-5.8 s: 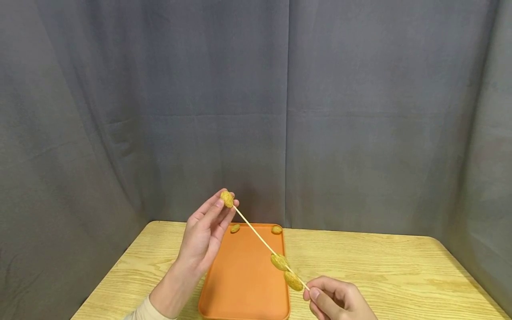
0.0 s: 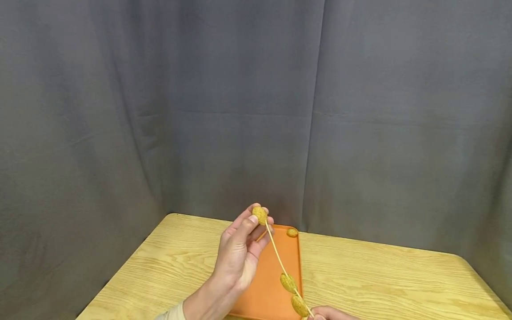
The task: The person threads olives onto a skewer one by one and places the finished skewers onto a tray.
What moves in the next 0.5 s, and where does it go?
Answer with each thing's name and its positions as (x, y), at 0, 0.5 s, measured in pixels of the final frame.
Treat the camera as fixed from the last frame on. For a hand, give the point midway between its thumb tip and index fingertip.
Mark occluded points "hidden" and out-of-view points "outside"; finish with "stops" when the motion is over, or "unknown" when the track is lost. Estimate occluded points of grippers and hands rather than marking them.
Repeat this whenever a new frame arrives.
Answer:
green olive: (259, 215) (252, 205)
left hand: (261, 209) (252, 200)

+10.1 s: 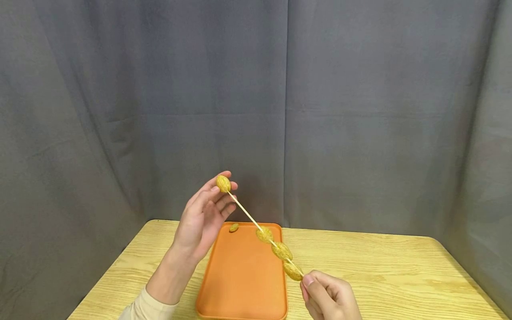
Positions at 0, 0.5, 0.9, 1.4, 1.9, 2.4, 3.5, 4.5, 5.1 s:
wooden skewer with olives: (266, 234) (266, 234) (267, 235) (265, 235) (264, 235) (264, 235) (268, 239) (271, 244) (271, 243)
green olive: (223, 183) (224, 185) (222, 185) (219, 186) (219, 186) (217, 187) (229, 195) (238, 199) (245, 205)
left hand: (228, 180) (229, 186) (229, 185) (225, 188) (224, 188) (222, 189) (237, 197) (245, 200) (253, 206)

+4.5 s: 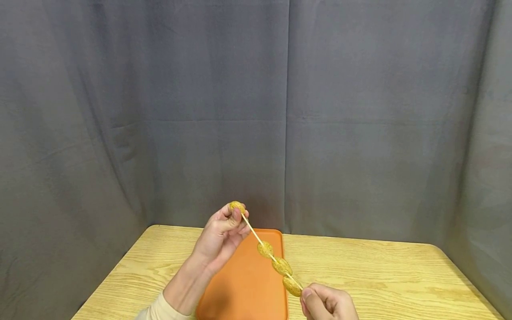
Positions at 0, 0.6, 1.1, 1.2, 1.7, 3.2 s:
wooden skewer with olives: (270, 252) (270, 251) (271, 246) (271, 245) (272, 243) (273, 235)
green olive: (265, 250) (266, 249) (267, 244) (268, 244) (268, 241) (270, 232)
green olive: (237, 207) (245, 213) (254, 222) (255, 222) (257, 223) (259, 217)
left hand: (244, 208) (253, 214) (261, 221) (262, 221) (263, 221) (257, 209)
right hand: (302, 292) (301, 292) (300, 291) (300, 291) (299, 287) (298, 272)

